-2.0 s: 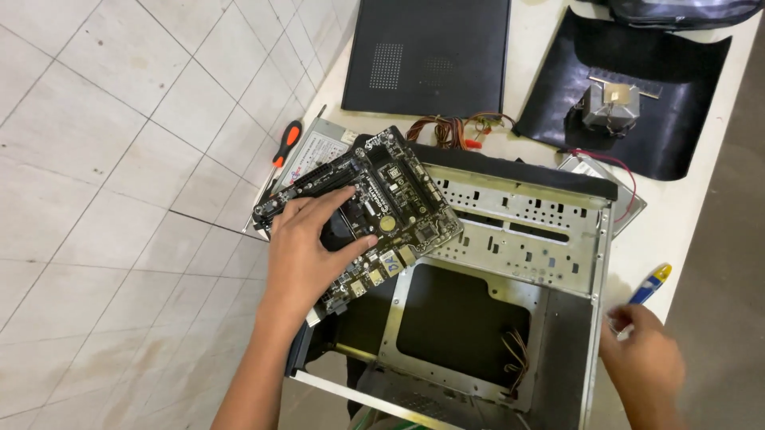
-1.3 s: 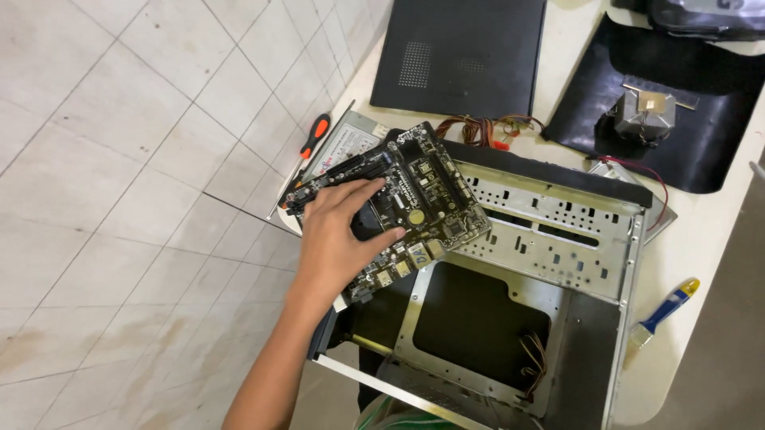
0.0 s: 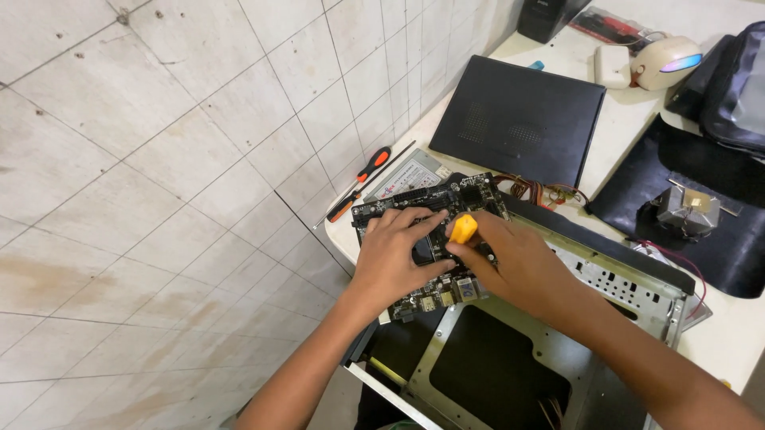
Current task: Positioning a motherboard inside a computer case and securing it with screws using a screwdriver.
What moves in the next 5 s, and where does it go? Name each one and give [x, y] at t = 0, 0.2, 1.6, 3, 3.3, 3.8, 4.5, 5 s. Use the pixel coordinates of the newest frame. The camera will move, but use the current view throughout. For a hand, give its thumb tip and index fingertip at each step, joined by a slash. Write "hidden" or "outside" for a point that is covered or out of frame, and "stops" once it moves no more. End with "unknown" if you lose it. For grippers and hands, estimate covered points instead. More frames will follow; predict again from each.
yellow-handled screwdriver: [461, 233] [475, 223] hidden hidden hidden hidden hidden hidden
left hand: [450, 266]/[444, 213] [450, 265]/[442, 217] [450, 267]/[439, 222] [450, 266]/[438, 227] [452, 269]/[441, 226] [452, 269]/[437, 226] [441, 268]/[439, 230] [445, 267]/[438, 232]
right hand: [455, 249]/[461, 229] [448, 222]/[470, 220] [473, 228]/[484, 233] [452, 246]/[464, 246] [443, 233]/[463, 237] [466, 242]/[487, 248] [456, 242]/[465, 255] [447, 241]/[456, 250]

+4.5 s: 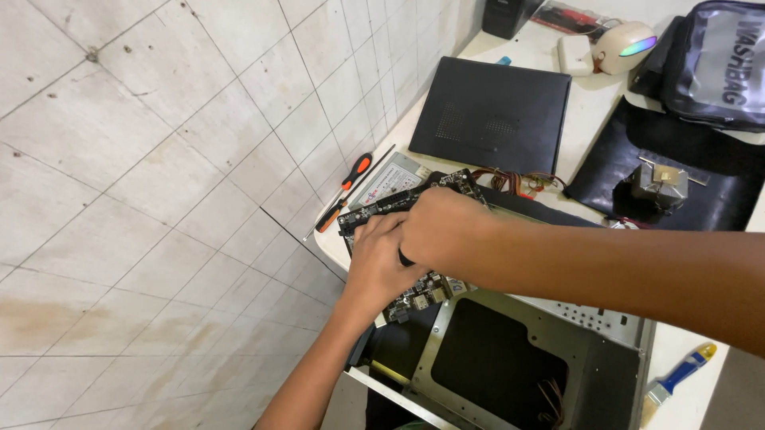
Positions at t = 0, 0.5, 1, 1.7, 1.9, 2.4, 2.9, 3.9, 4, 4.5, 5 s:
yellow-handled screwdriver: hidden hidden hidden hidden hidden hidden hidden [487, 206] [469, 204] hidden hidden
left hand: [429, 261]/[424, 225] [432, 260]/[423, 228] [437, 262]/[422, 221] [430, 262]/[420, 220] [435, 263]/[419, 221] [427, 262]/[421, 226] [437, 262]/[425, 222] [450, 259]/[429, 213] [448, 258]/[429, 213] [441, 261]/[423, 216] [441, 260]/[422, 216]
right hand: [441, 235]/[451, 246] [432, 235]/[442, 242] [445, 233]/[462, 237] [452, 238]/[470, 258] [459, 228]/[478, 239] [443, 237]/[464, 254] [431, 227]/[450, 232] [496, 208]/[489, 201] [501, 205]/[489, 212] [460, 204]/[481, 200] [459, 203]/[468, 211]

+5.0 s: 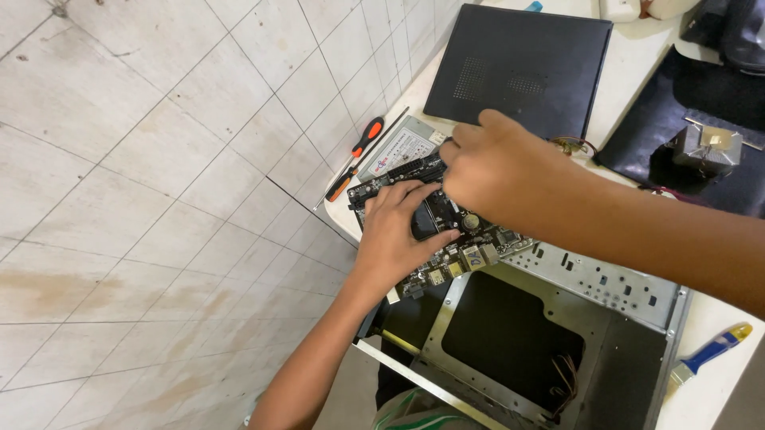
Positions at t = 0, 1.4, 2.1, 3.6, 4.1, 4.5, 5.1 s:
black motherboard: [440, 222] [437, 222] [439, 223] [441, 223] [443, 219] [420, 213] [403, 240]
yellow-handled screwdriver: hidden hidden hidden hidden [534, 174] [519, 157] [496, 179]
left hand: [453, 235]/[434, 188] [457, 233]/[444, 184] [456, 234]/[441, 185] [454, 237]/[437, 188] [370, 217]/[347, 208] [363, 228]/[357, 219] [361, 257]/[350, 248]
right hand: [475, 174]/[485, 183] [489, 165]/[496, 181] [487, 158]/[495, 184] [459, 171]/[476, 163] [508, 207]/[538, 192] [486, 207]/[516, 189] [478, 195]/[499, 200]

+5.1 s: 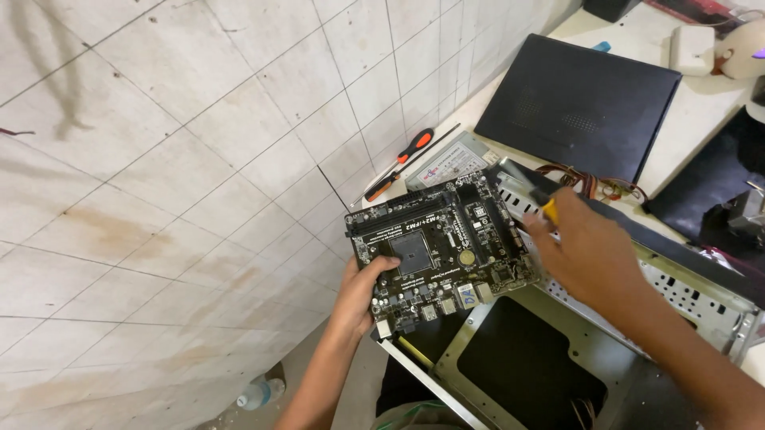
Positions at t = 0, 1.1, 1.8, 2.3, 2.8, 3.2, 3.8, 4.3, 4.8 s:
yellow-handled screwdriver: [546, 208] [485, 199] [481, 202] [467, 228] [473, 195] [451, 203] [458, 216] [466, 213] [472, 208]
left hand: [396, 259]/[384, 249] [408, 271]/[402, 262] stops
right hand: [526, 221]/[545, 229] [490, 184]/[494, 178] [485, 189]/[489, 183] [461, 230]/[459, 217] [474, 179]/[470, 186] [438, 170]/[448, 189] [443, 210]/[473, 197] [458, 206]/[461, 177] [472, 211]/[466, 188]

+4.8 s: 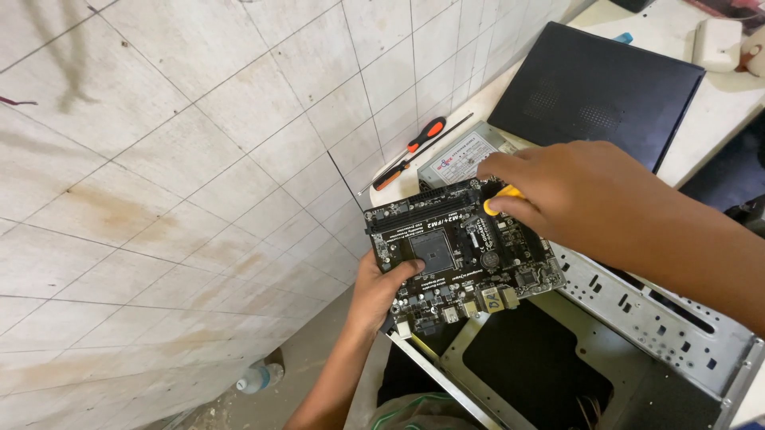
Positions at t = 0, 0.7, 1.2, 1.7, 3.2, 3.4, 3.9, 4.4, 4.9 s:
yellow-handled screwdriver: [498, 202] [496, 205] [508, 212] [537, 239] [503, 246] [501, 256] [499, 242] hidden hidden
left hand: [421, 265]/[415, 252] [467, 276]/[456, 216] [481, 273]/[466, 216] [484, 272]/[473, 214] [486, 273]/[480, 220] [486, 273]/[480, 222] [479, 275]/[476, 222] [480, 276]/[473, 224] [477, 273]/[470, 219]
right hand: [499, 205]/[492, 181] [507, 224]/[473, 197] [505, 230]/[487, 198] [542, 235]/[546, 224] [501, 267]/[541, 249] [575, 254]/[509, 257] [491, 233]/[550, 239] [498, 250]/[548, 259] [523, 293]/[537, 291]

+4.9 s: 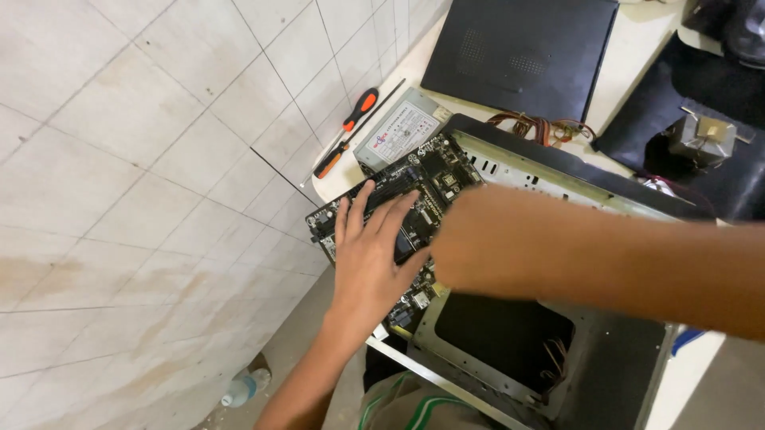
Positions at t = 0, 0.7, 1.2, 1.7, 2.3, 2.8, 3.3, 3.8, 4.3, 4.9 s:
black motherboard: [411, 234] [412, 237] [412, 235] [410, 234] [412, 234] [413, 235] [420, 231] [420, 230] [426, 228] [417, 221]
yellow-handled screwdriver: hidden hidden hidden [440, 224] [445, 233] [455, 227] [495, 170] [480, 188] [533, 330] [492, 277]
left hand: [431, 251]/[415, 196] [429, 252]/[412, 199] [436, 248]/[412, 204] [436, 249]/[410, 200] [435, 250]/[412, 198] [435, 250]/[414, 197] [436, 248]/[414, 194] [427, 238]/[403, 186] [420, 229]/[379, 173] [409, 229]/[351, 171]
right hand: [478, 265]/[491, 261] [442, 235]/[471, 233] [476, 209]/[430, 225] [501, 197]/[423, 216] [473, 245]/[408, 221] [524, 213]/[448, 215] [529, 188]/[533, 186] [481, 206]/[479, 197] [505, 317]/[480, 311] [506, 240]/[482, 275]

